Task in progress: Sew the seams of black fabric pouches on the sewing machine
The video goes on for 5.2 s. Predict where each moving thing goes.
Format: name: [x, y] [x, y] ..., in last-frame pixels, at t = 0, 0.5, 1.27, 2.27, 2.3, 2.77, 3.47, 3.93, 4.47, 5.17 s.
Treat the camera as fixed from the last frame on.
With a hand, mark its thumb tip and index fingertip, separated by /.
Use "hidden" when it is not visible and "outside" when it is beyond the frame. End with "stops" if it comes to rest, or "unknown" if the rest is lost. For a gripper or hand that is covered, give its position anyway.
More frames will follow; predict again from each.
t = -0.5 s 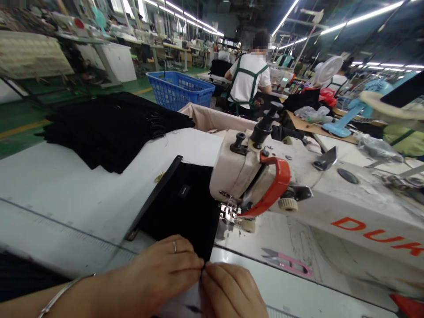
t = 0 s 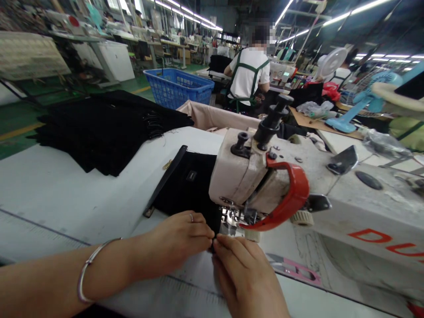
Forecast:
black fabric zipper pouch: [189, 190] [194, 170] [194, 166] [159, 266] [163, 274] [164, 274] [160, 245] [161, 241] [160, 242] [175, 201]
right hand: [220, 259]/[211, 243] [224, 236]/[216, 221] [224, 235]/[217, 223] [222, 241]/[213, 227] [223, 241]/[213, 228] [223, 258]/[209, 243] [223, 317]/outside outside [215, 295]/[204, 275] [233, 250]/[213, 235]

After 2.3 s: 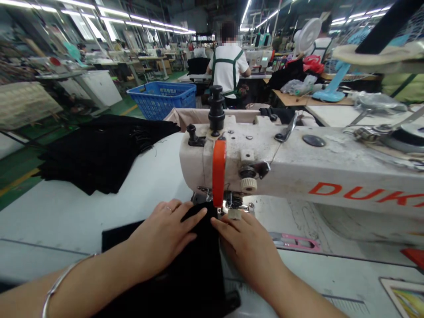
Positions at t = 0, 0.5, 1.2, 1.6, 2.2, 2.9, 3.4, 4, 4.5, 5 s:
black fabric zipper pouch: [171, 269] [171, 269] [162, 244] [163, 241] [162, 241] [172, 203] [174, 190] [177, 183] [178, 183] [179, 180]
left hand: [193, 227]/[207, 209] [193, 231]/[216, 219] [195, 309]/[212, 265] [187, 300]/[207, 264] [199, 295]/[211, 267] [206, 244]/[216, 231] [211, 219]/[218, 211] [209, 216]/[214, 216] [210, 206]/[215, 216] [211, 203]/[219, 208]
right hand: [223, 231]/[212, 220] [224, 245]/[210, 234] [228, 295]/[216, 303] [227, 305]/[216, 308] [221, 278]/[208, 263] [234, 237]/[212, 226] [234, 227]/[217, 210] [226, 224]/[220, 220] [227, 219]/[218, 217] [229, 212]/[221, 207]

